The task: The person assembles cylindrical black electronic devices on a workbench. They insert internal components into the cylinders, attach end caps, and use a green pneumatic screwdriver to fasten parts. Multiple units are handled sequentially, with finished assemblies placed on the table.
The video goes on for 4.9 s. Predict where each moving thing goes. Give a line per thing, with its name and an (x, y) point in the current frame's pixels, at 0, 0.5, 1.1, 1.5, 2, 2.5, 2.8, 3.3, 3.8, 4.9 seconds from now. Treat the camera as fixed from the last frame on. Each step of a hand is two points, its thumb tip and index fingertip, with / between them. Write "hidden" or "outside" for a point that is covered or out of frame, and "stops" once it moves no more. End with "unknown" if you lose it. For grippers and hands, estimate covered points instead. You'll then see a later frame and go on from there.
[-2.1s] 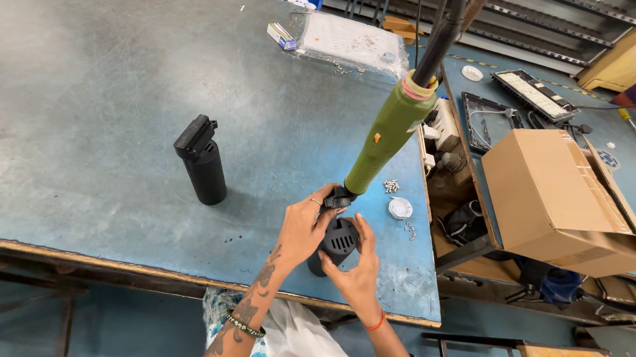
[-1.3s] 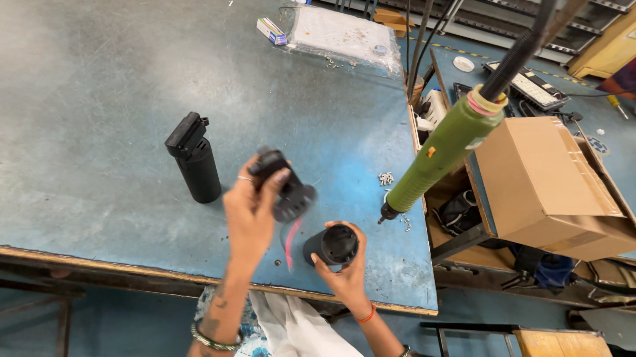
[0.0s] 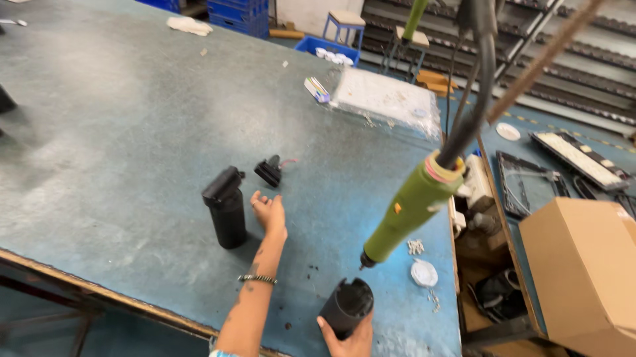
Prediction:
black cylindrical housing: (346, 307) (353, 330) (227, 336) (218, 351) (218, 355) outside (222, 354) (229, 349) stops
left hand: (279, 195)/(260, 191) (292, 324)/(295, 311) (197, 315)/(222, 308) (188, 329)/(213, 317) (192, 331)/(213, 317) (195, 332)/(218, 318) (199, 328)/(222, 316) (201, 322)/(227, 310) (202, 320)/(225, 308) (196, 321)/(218, 309)
right hand: (320, 318)/(359, 290) (345, 340)/(346, 318) outside outside outside outside outside outside outside (299, 356)/(296, 347)

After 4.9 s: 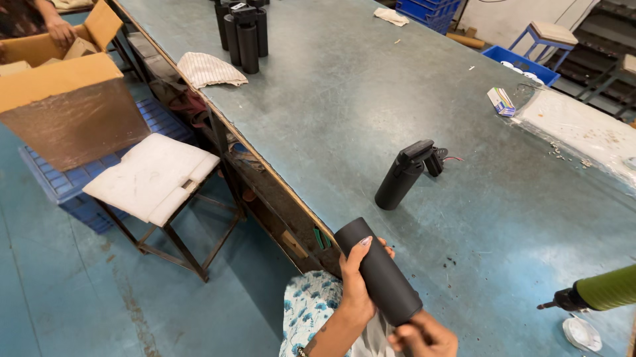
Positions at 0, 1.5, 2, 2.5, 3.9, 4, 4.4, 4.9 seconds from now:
black cylindrical housing: (379, 272) (350, 262) (348, 261) (353, 257) (397, 265) (403, 261) (470, 215) (484, 188)
black threaded ring: hidden (379, 305) (383, 299) (433, 291) (478, 257) stops
left hand: (366, 240)/(378, 241) (341, 235)/(352, 236) (339, 237)/(352, 237) (348, 233)/(354, 233) (408, 274)/(404, 236) (410, 268)/(410, 231) (449, 229)/(468, 194) (492, 194)/(521, 155)
right hand: (402, 324)/(400, 315) (369, 320)/(368, 320) (370, 310)/(400, 289) (419, 300)/(451, 281) (471, 253)/(500, 246) stops

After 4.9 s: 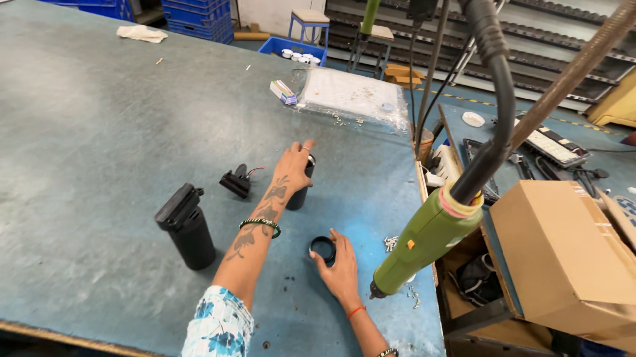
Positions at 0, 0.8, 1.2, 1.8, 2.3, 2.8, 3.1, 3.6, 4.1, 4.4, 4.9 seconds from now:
black cylindrical housing: (193, 241) (193, 241) (189, 243) (199, 265) (199, 265) (201, 265) (213, 273) (260, 332) (274, 333) (287, 326) (287, 335)
black end cap with track adapter and wires: (179, 208) (180, 206) (180, 206) (190, 229) (193, 230) (195, 229) (204, 233) (273, 300) (278, 330) (297, 303) (289, 291)
left hand: (310, 187)/(312, 144) (235, 205)/(210, 171) (214, 239)/(157, 216) (219, 266)/(187, 245) (220, 268)/(191, 247) (222, 267)/(193, 249) (231, 277)/(208, 244) (247, 349)/(265, 293) (297, 345)/(278, 313) (307, 332)/(280, 303) (305, 341)/(279, 310)
right hand: (312, 254)/(332, 231) (320, 259)/(338, 237) (324, 266)/(325, 250) (291, 305)/(279, 288) (300, 287)/(297, 282) (334, 250)/(332, 243) (338, 248)/(337, 241) outside/(302, 342) outside/(244, 328) (258, 322)/(274, 300) (268, 304)/(287, 257)

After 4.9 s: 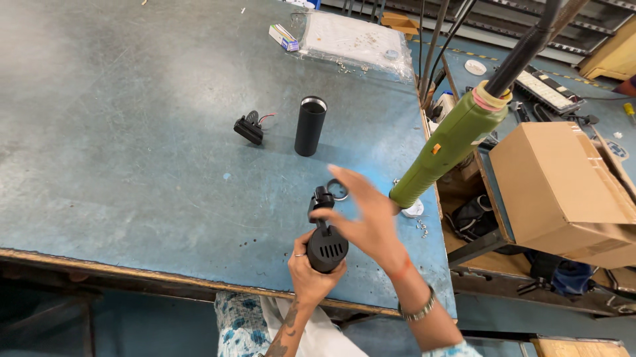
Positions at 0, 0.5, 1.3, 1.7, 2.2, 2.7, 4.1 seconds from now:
black cylindrical housing: (326, 253) (356, 253) (371, 250) stops
black end cap with track adapter and wires: (323, 218) (355, 222) (363, 219) stops
green hanging power screwdriver: (449, 147) (466, 154) (556, 198) (529, 186) (507, 184) (512, 176) (483, 149)
left hand: (342, 257)/(317, 233) (382, 266)/(334, 219) (385, 259)/(364, 229) stops
right hand: (320, 217)/(336, 174) (445, 170)/(460, 142) (599, 244)/(497, 184) (545, 233)/(463, 175) (518, 229)/(447, 180) (534, 222)/(455, 173) (504, 178)/(446, 142)

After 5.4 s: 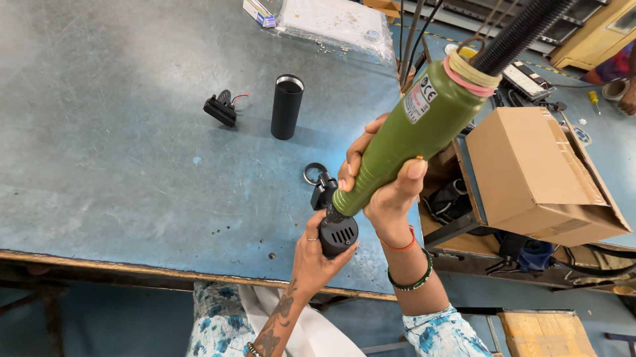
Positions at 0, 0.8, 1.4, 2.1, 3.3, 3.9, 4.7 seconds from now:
green hanging power screwdriver: (409, 136) (413, 138) (453, 127) (428, 128) stops
left hand: (356, 244)/(327, 210) (356, 244)/(326, 209) (327, 223)/(322, 218) (324, 210)/(313, 214) (337, 218)/(331, 221) stops
right hand: (419, 164)/(371, 130) (424, 164)/(379, 127) (469, 146)/(424, 108) (352, 217)/(345, 210) (349, 219)/(353, 212) stops

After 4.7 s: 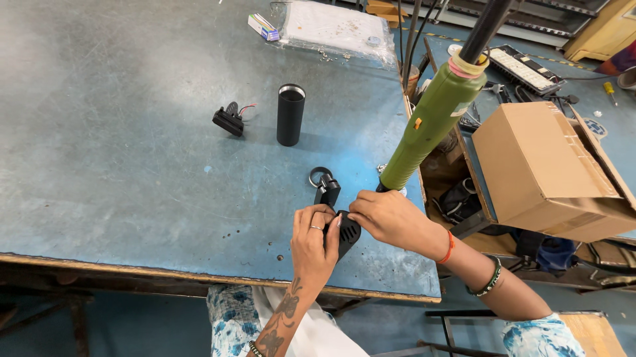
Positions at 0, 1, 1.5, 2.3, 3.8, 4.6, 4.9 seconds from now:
black cylindrical housing: (343, 240) (343, 240) (343, 240) (321, 251) (326, 250) (329, 243) (331, 244)
black end cap with track adapter and wires: (331, 204) (331, 204) (331, 204) (321, 214) (325, 212) (320, 153) (274, 166)
left hand: (339, 218)/(333, 221) (313, 181)/(310, 171) (308, 234)/(303, 217) (342, 266)/(322, 232) stops
right hand: (351, 219)/(353, 213) (329, 181)/(327, 173) (390, 222)/(391, 215) (347, 257)/(343, 245) (326, 182)/(317, 172) (322, 146)/(315, 129) (281, 155)/(287, 152)

